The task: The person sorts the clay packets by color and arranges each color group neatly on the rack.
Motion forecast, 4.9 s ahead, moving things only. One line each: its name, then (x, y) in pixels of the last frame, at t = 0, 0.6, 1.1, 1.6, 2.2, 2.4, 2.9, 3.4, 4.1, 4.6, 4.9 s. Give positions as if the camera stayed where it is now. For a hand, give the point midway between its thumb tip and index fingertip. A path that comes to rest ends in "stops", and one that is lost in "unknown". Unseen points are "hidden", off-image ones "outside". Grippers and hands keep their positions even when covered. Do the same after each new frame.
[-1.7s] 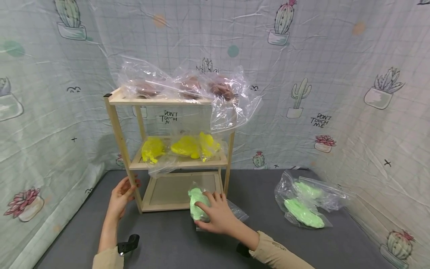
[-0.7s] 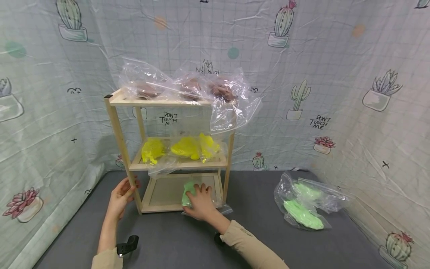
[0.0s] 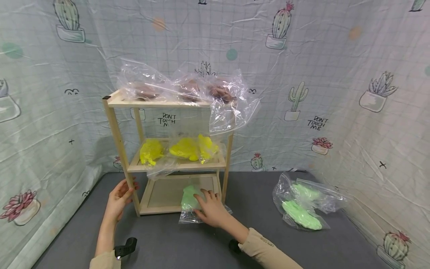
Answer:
green clay in clear bag: (191, 199) (191, 199) (182, 197) (168, 193) (161, 191) stops
right hand: (192, 203) (197, 211) (186, 211) (169, 207) (165, 205) (170, 209) (187, 216) (226, 226) (281, 216) (305, 214) (306, 217)

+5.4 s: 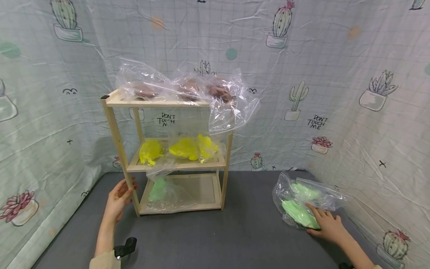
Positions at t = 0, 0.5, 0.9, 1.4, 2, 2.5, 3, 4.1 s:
green clay in clear bag: (299, 213) (298, 214) (297, 215) (295, 216) (286, 219) (273, 221) (256, 224) (201, 200)
right hand: (305, 219) (303, 219) (302, 221) (299, 221) (292, 227) (279, 231) (262, 235) (206, 214)

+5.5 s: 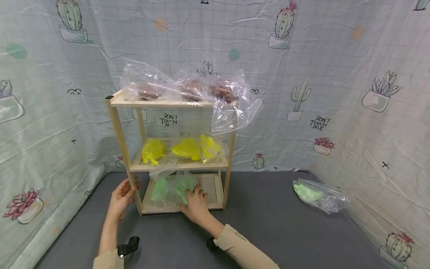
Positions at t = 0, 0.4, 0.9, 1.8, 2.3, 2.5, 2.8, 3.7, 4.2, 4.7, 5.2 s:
green clay in clear bag: (312, 195) (312, 195) (312, 195) (312, 195) (312, 195) (312, 195) (311, 194) (308, 192) (308, 194) (305, 202) (298, 208)
right hand: (182, 198) (185, 202) (183, 199) (234, 214) (284, 205) (308, 200) (317, 199) (313, 201) (312, 204) (310, 213) (303, 216)

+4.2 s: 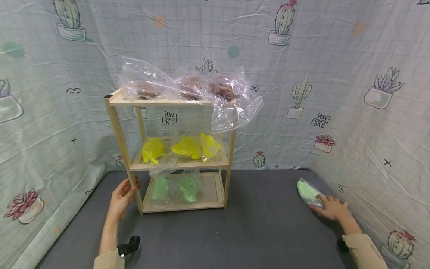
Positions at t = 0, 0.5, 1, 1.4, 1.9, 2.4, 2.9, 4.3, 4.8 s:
green clay in clear bag: (310, 193) (306, 201) (300, 206) (290, 213) (270, 216) (241, 214) (210, 209) (207, 178) (209, 181)
right hand: (314, 203) (311, 212) (305, 215) (296, 219) (276, 224) (243, 221) (211, 213) (200, 179) (201, 185)

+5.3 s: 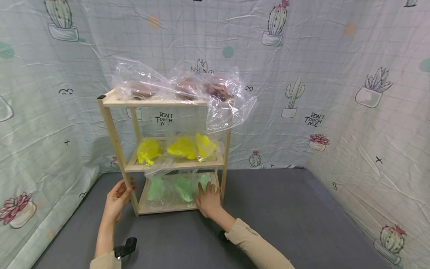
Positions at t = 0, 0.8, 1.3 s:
right hand: (195, 191) (200, 210) (203, 211)

